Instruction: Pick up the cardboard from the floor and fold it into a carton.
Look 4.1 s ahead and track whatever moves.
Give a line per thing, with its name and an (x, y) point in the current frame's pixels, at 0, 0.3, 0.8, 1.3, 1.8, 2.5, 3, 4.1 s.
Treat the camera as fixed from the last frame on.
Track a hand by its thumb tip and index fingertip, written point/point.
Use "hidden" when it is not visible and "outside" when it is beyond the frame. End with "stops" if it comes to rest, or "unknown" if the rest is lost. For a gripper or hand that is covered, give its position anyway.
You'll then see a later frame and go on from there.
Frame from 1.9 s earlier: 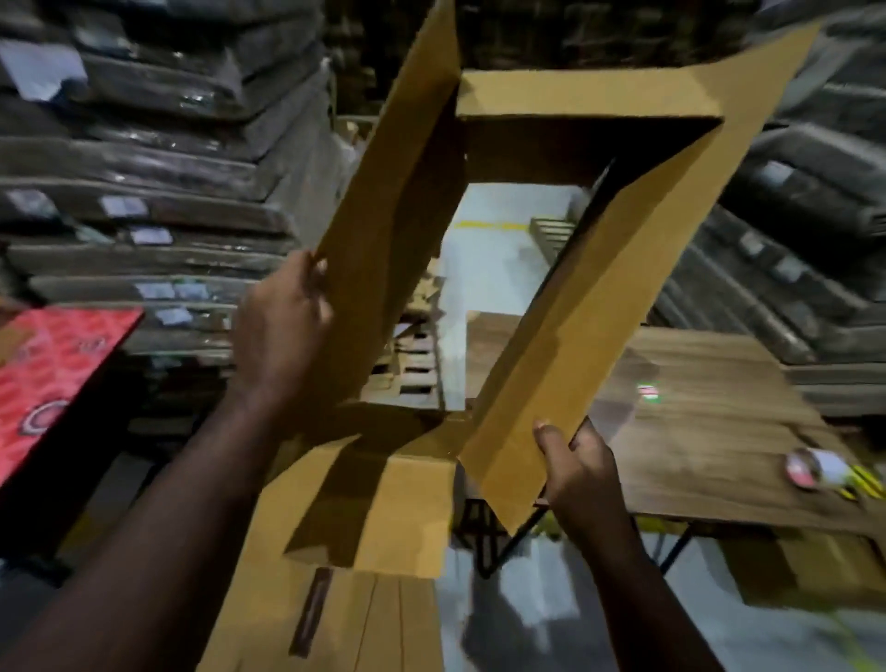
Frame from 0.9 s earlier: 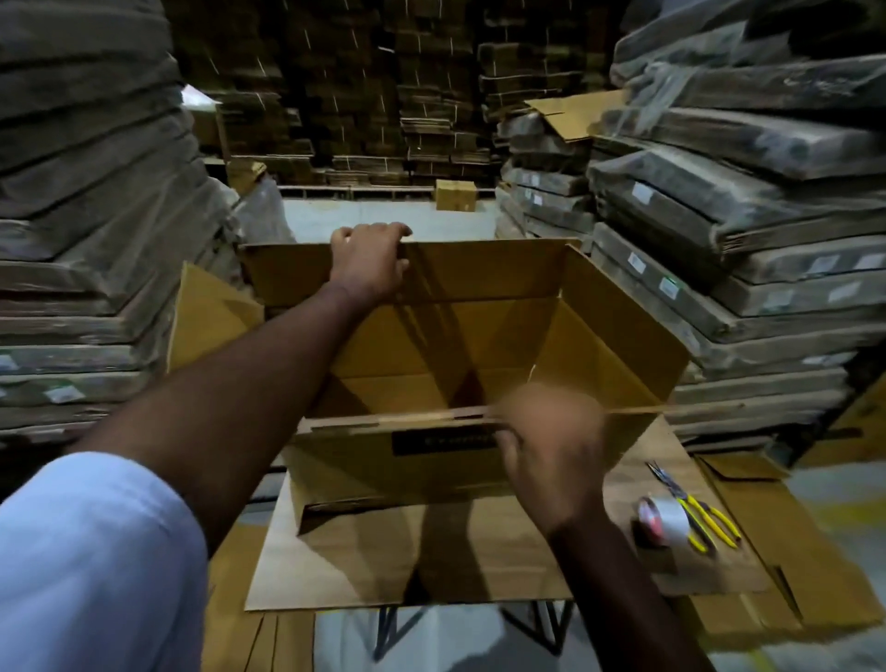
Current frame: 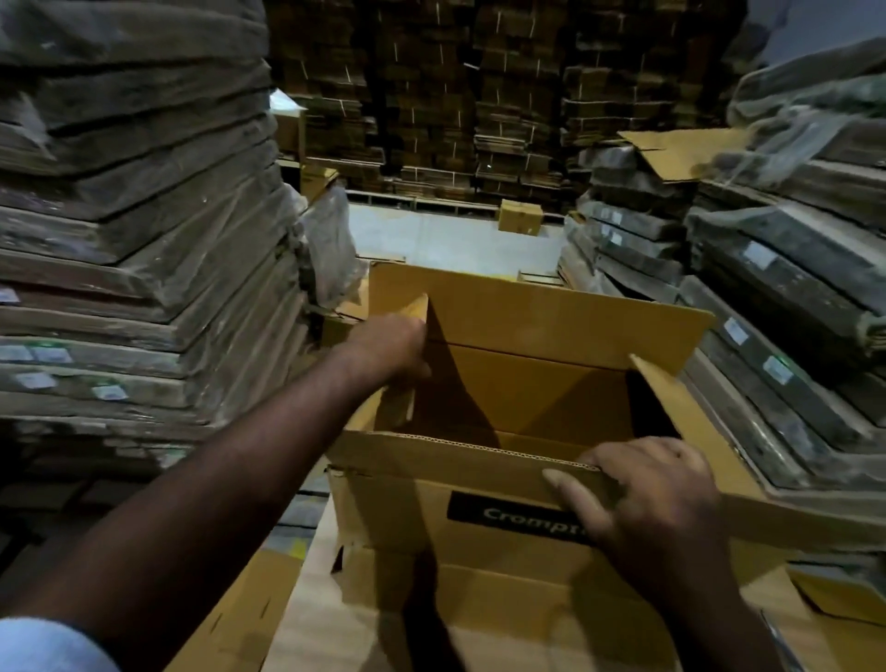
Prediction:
brown cardboard carton: (519, 457) (570, 458) (586, 468) (576, 471) (579, 464) (574, 467) (542, 449) (523, 504)
left hand: (419, 366)/(412, 345) (451, 414)/(448, 370) (448, 403)/(438, 341) (436, 422)/(443, 353) (463, 390)/(445, 385) (500, 402)/(485, 386) (412, 399)/(375, 427) (386, 458)/(339, 443)
right hand: (552, 472)/(579, 478) (604, 441)/(595, 455) (670, 503)/(651, 421) (639, 488)/(624, 432) (644, 467)/(653, 451) (681, 436)/(686, 439) (655, 434)/(669, 449) (629, 490)/(659, 478)

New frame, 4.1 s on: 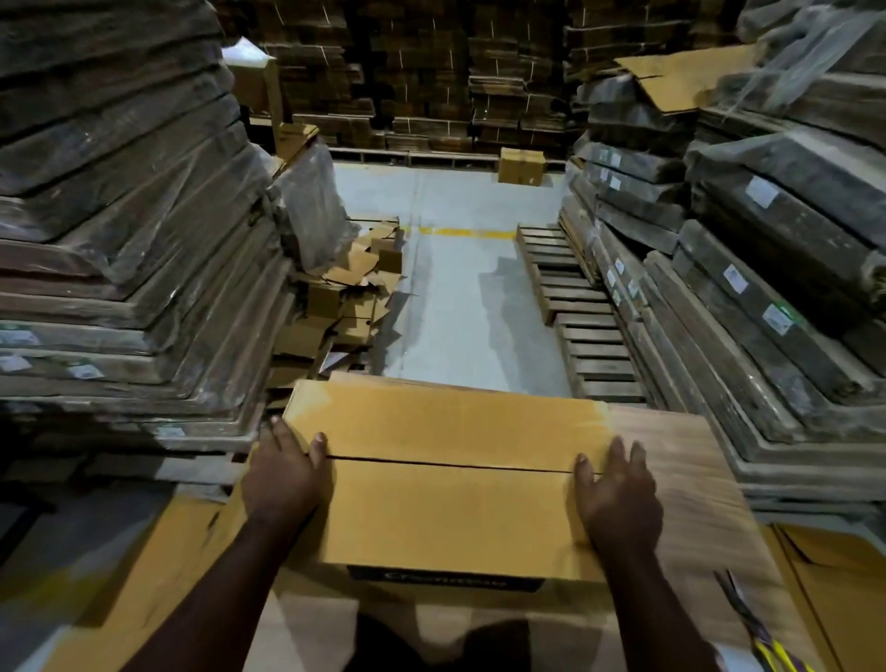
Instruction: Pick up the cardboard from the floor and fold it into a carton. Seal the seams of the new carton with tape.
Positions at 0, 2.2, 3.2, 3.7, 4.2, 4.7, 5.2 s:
brown cardboard carton: (450, 482) (428, 492) (450, 495) stops
roll of clear tape: (734, 660) hidden (463, 455) (386, 442) (368, 450) (381, 450) (380, 452)
left hand: (319, 435)/(273, 422) (584, 503)/(564, 456) (407, 424)/(413, 426) (321, 422)/(326, 425) (268, 432)/(271, 437) (263, 450)/(261, 448) (261, 455)/(261, 448)

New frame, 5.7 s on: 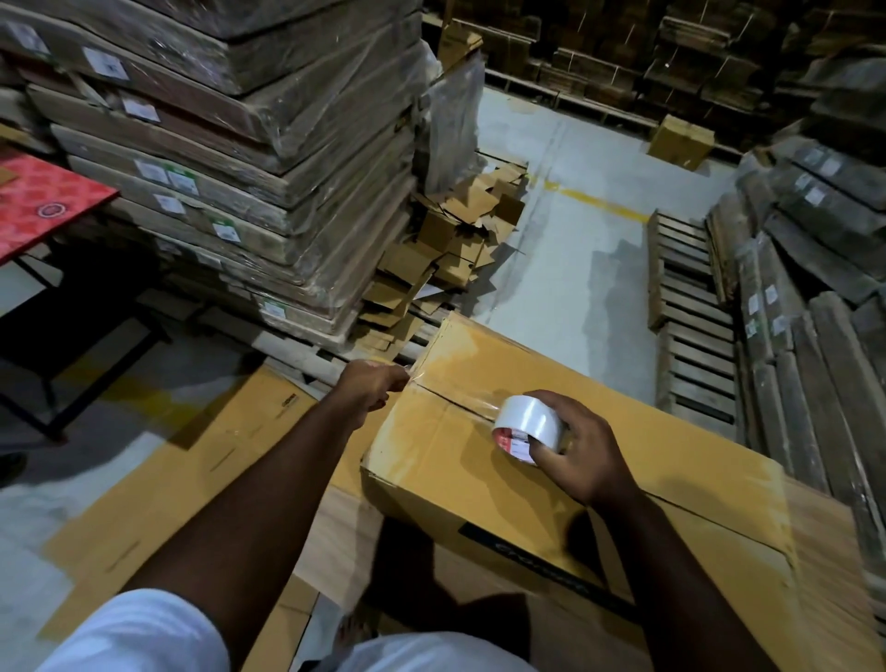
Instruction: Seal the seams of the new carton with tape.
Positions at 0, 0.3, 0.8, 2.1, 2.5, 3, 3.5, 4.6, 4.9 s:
brown cardboard carton: (574, 492) (574, 492) (584, 494) (591, 491) (589, 489) (586, 488) (580, 488) (593, 496) (593, 498)
roll of clear tape: (527, 428) (531, 427) (527, 433) (612, 463) (663, 485) (673, 497) (718, 509) (811, 564) (795, 561)
left hand: (406, 376)/(404, 381) (416, 376)/(398, 372) (508, 457)/(485, 385) (590, 494)/(565, 416) (585, 490)/(554, 411) (632, 524)/(602, 442) (697, 559)/(657, 466) (735, 582)/(687, 487) (793, 636)/(752, 525)
right hand: (529, 444)/(530, 399) (532, 442)/(536, 395) (542, 448)/(540, 401) (615, 481)/(629, 437) (655, 494)/(672, 442) (682, 503)/(664, 457) (732, 535)/(725, 477) (826, 580)/(813, 515) (827, 587)/(817, 524)

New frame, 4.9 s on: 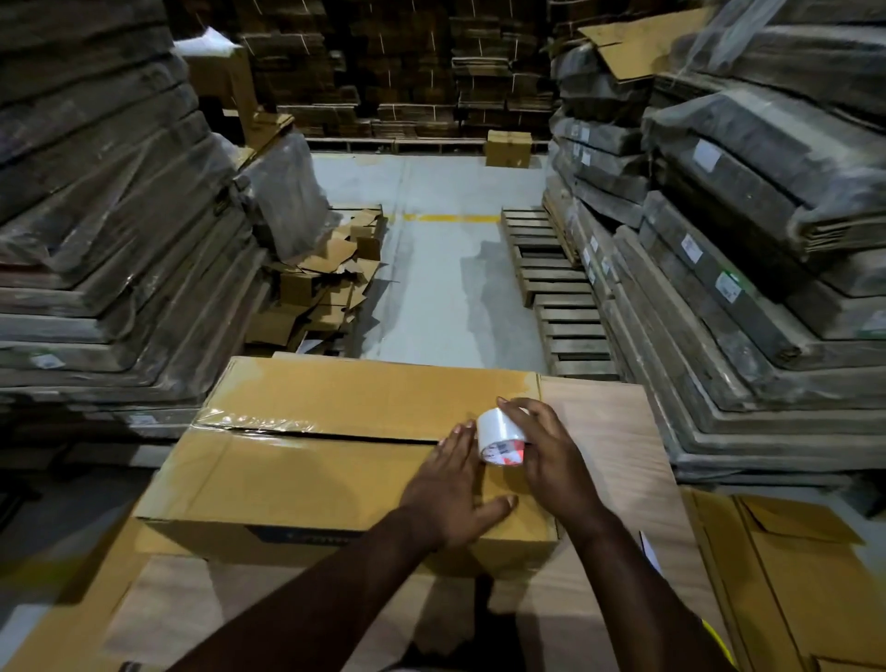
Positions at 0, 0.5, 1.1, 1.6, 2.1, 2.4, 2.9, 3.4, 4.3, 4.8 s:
brown cardboard carton: (357, 457) (363, 457) (365, 456) (367, 456) (369, 460) (371, 461) (378, 464) (376, 464) (370, 465) (363, 461)
roll of clear tape: (503, 436) (556, 432) (585, 448) (579, 458) (578, 459) (579, 461) (575, 460) (574, 457) (574, 459) (571, 467)
left hand: (513, 496)/(481, 424) (491, 490)/(458, 427) (536, 549)/(508, 440) (427, 456)/(398, 413) (324, 424)/(254, 419) (357, 448)/(289, 432) (258, 433)/(223, 440) (307, 445)/(275, 412) (420, 492)/(406, 447) (509, 495)/(491, 437)
right hand: (533, 447)/(504, 400) (567, 442)/(567, 398) (616, 467)/(586, 420) (602, 483)/(593, 435) (602, 490)/(600, 438) (588, 481)/(600, 439) (587, 481)/(593, 436) (565, 441)/(602, 442) (574, 453)/(599, 454) (555, 461)/(593, 457)

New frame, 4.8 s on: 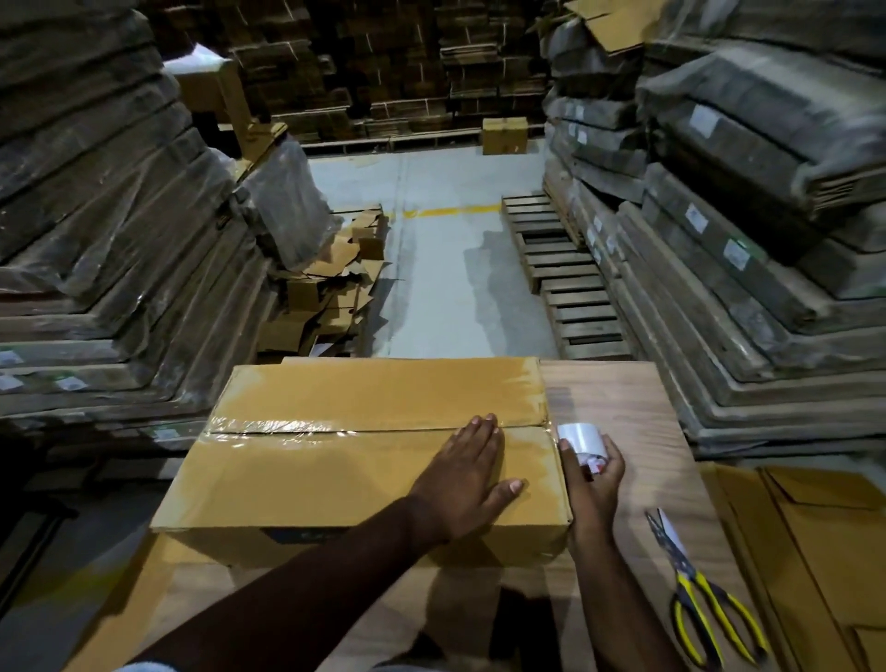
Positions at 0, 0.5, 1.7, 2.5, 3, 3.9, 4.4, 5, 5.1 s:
brown cardboard carton: (371, 454) (353, 450) (335, 457) (340, 452) (334, 444) (358, 450) stops
yellow-handled scissors: (695, 582) (695, 582) (695, 582) (695, 582) (695, 582) (676, 583) (641, 545) (590, 490) (593, 488)
left hand: (518, 478)/(497, 422) (566, 437)/(538, 383) (557, 430)/(531, 384) (563, 435)/(533, 382) (549, 409)/(530, 386) (575, 444)/(559, 433) (574, 439)/(569, 440) (587, 441)/(584, 434) (586, 441)/(584, 433)
right hand: (564, 443)/(603, 435) (558, 446)/(591, 432) (563, 464)/(545, 442) (581, 440)/(608, 436) (570, 482)/(555, 464) (661, 605)/(697, 623) unknown

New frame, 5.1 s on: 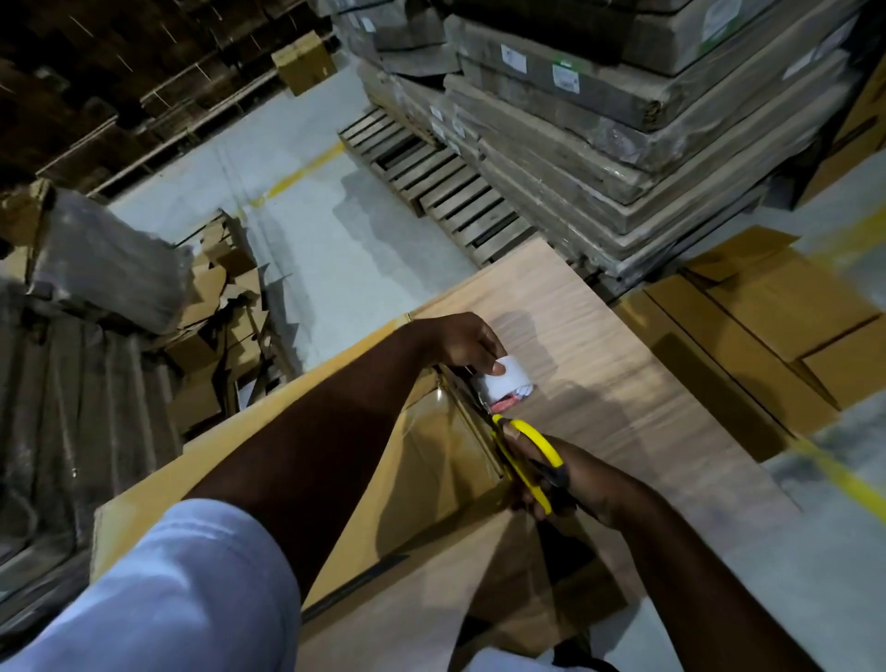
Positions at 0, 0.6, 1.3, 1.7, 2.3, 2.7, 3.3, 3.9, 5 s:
roll of clear tape: (504, 384) (514, 351) (532, 372) (566, 405) (554, 406) (547, 391) (452, 450) (451, 458) (446, 441)
yellow-handled scissors: (509, 441) (548, 444) (583, 455) stops
left hand: (500, 370)/(497, 360) (505, 349)/(506, 341) (529, 349)/(537, 349) (461, 393)/(407, 322) (491, 361)/(457, 323) (505, 384)/(505, 397) (394, 362)/(395, 378) (365, 306)/(364, 316) (398, 322)/(398, 321)
right hand: (500, 428)/(505, 468) (536, 470)/(570, 480) (543, 389)/(560, 323) (578, 410)/(577, 392) (563, 410)/(571, 394) (563, 398)/(576, 379) (446, 408)/(461, 441) (432, 442)/(435, 457) (432, 432)/(437, 452)

